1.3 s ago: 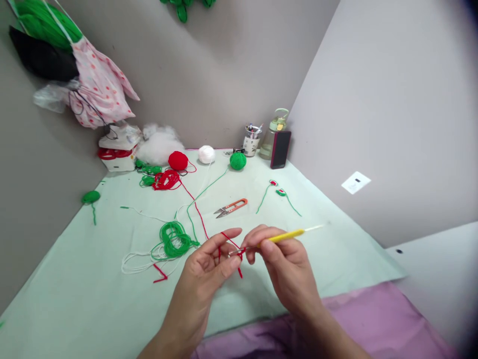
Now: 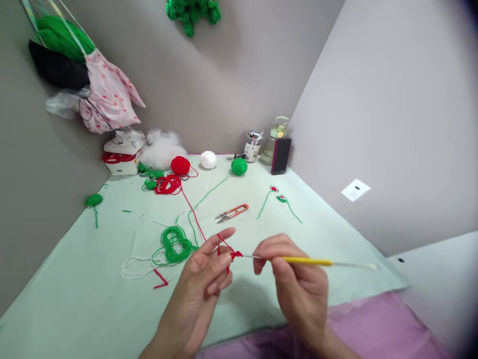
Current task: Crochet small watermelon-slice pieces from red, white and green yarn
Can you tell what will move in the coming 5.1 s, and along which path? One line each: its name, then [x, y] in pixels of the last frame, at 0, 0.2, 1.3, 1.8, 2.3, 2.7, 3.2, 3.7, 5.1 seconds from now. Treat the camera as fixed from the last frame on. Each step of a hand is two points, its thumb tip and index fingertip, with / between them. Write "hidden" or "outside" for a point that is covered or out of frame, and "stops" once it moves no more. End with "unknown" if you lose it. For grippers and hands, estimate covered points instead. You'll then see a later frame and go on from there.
yellow-handled crochet hook: [302, 260] [293, 263] [293, 249] [290, 256] [291, 249] [295, 255] [292, 256] [288, 256] [303, 265]
small red crochet piece with working yarn: [235, 255] [239, 258] [237, 260] [241, 259] [237, 258] [235, 258] [237, 263] [243, 260] [245, 263]
left hand: [236, 250]/[235, 232] [242, 254]/[237, 234] [235, 251]/[235, 238] [243, 253]/[237, 236] [238, 248]/[230, 227] [239, 252]/[236, 230] [242, 253]/[237, 237] [246, 254]/[240, 232] [247, 261]/[241, 239]
right hand: [267, 258]/[252, 260] [261, 255]/[246, 261] [278, 250]/[264, 257] [262, 256]/[247, 258] [270, 247]/[257, 253] [267, 252]/[257, 253] [269, 256]/[255, 259] [262, 255]/[251, 255] [261, 262]/[250, 262]

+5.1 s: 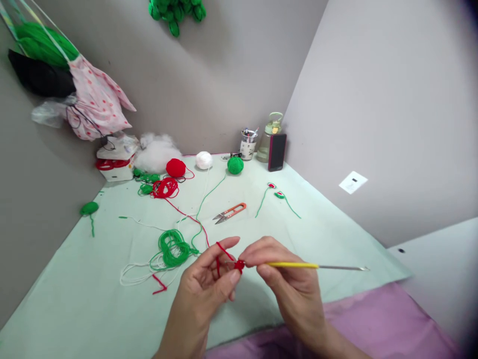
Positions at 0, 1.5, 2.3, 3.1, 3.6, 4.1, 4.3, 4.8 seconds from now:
yellow-handled crochet hook: [297, 265] [289, 253] [285, 257] [259, 324] [289, 264] [292, 253] [285, 246] [269, 307]
small red crochet piece with working yarn: [239, 265] [230, 268] [233, 261] [239, 268] [239, 264] [231, 262] stops
left hand: [241, 263]/[236, 240] [232, 259]/[229, 241] [231, 254]/[223, 233] [237, 261]/[232, 235] [239, 262]/[235, 241] [230, 252]/[230, 239] [229, 252]/[227, 236] [236, 255]/[232, 236]
right hand: [255, 264]/[243, 265] [269, 257]/[254, 260] [252, 261]/[240, 259] [245, 281]/[234, 278] [252, 264]/[237, 268] [269, 252]/[256, 255] [267, 248]/[256, 252] [247, 271]/[233, 265]

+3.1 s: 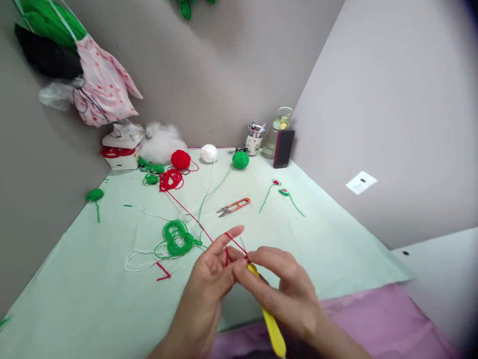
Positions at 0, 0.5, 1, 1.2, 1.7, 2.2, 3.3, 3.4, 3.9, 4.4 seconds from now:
yellow-handled crochet hook: [267, 314] [302, 258] [304, 247] [298, 240] [278, 298] [302, 279] [271, 308] [278, 308] [291, 280] [296, 246]
small red crochet piece with working yarn: [247, 259] [248, 255] [239, 253] [238, 251] [240, 251] [247, 253] [243, 252] [242, 252] [246, 256] [243, 253]
left hand: [246, 253]/[240, 227] [248, 253]/[243, 233] [239, 244]/[238, 231] [238, 243]/[235, 228] [244, 246]/[240, 228] [247, 249]/[241, 226] [244, 246]/[239, 228] [244, 244]/[240, 228] [243, 245]/[231, 222] [242, 245]/[230, 224]
right hand: [252, 272]/[244, 268] [262, 256]/[247, 258] [279, 245]/[266, 247] [278, 241]/[267, 244] [255, 263]/[242, 256] [261, 256]/[248, 251] [248, 270]/[234, 261] [254, 267]/[241, 258] [252, 258]/[241, 251] [266, 247]/[257, 247]

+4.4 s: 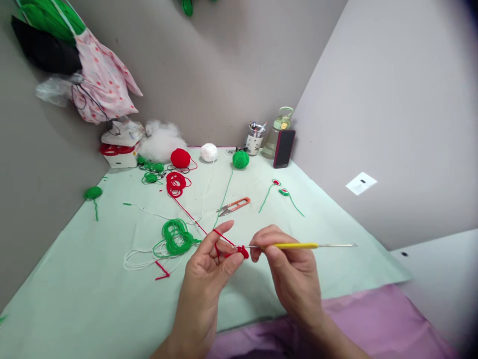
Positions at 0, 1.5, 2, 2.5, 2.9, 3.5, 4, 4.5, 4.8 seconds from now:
yellow-handled crochet hook: [296, 245] [284, 238] [296, 243] [304, 262] [308, 290] [260, 314] [297, 259] [307, 251] [296, 243]
small red crochet piece with working yarn: [243, 252] [268, 277] [256, 264] [248, 258] [247, 254] [242, 255] [246, 256] [237, 253] [237, 250]
right hand: [266, 246]/[257, 246] [279, 241]/[270, 256] [278, 246]/[266, 252] [269, 257]/[255, 255] [258, 258]/[248, 253] [244, 271]/[227, 273] [258, 252]/[244, 255] [274, 249]/[262, 249] [271, 242]/[260, 244]

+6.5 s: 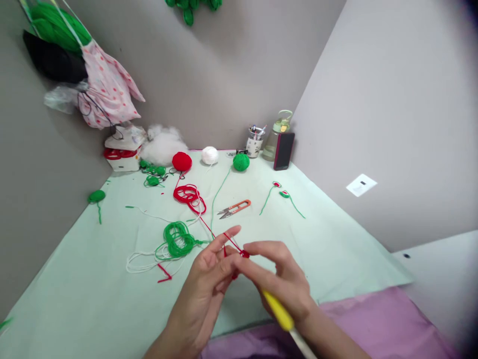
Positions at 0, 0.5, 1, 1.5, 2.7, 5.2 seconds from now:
yellow-handled crochet hook: [278, 310] [290, 290] [299, 247] [293, 244] [301, 251] [318, 256]
small red crochet piece with working yarn: [244, 254] [242, 254] [242, 259] [242, 255] [238, 259] [291, 280]
left hand: [240, 247]/[235, 226] [245, 250]/[237, 229] [239, 247]/[230, 227] [241, 251]/[238, 248] [240, 251]/[236, 253] unknown
right hand: [253, 269]/[235, 263] [252, 266]/[237, 261] [272, 248]/[261, 248] [271, 245]/[259, 246] [274, 250]/[262, 252] [300, 279]/[300, 270]

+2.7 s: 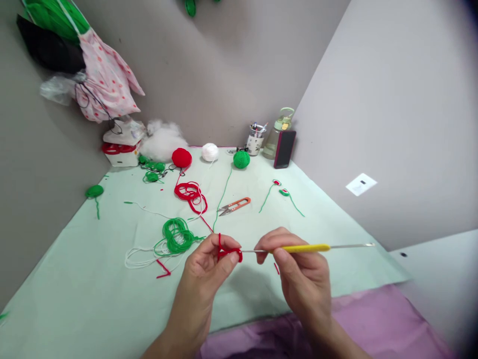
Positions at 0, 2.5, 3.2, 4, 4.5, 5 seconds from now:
yellow-handled crochet hook: [302, 248] [319, 254] [300, 264] [283, 328] [278, 261] [282, 288]
small red crochet piece with working yarn: [238, 255] [292, 277] [258, 280] [234, 259] [232, 255] [233, 251]
right hand: [275, 247]/[263, 249] [302, 275]/[301, 267] [267, 284]/[269, 275] [253, 287]/[228, 275] [240, 254]/[236, 254] [244, 260]/[235, 258]

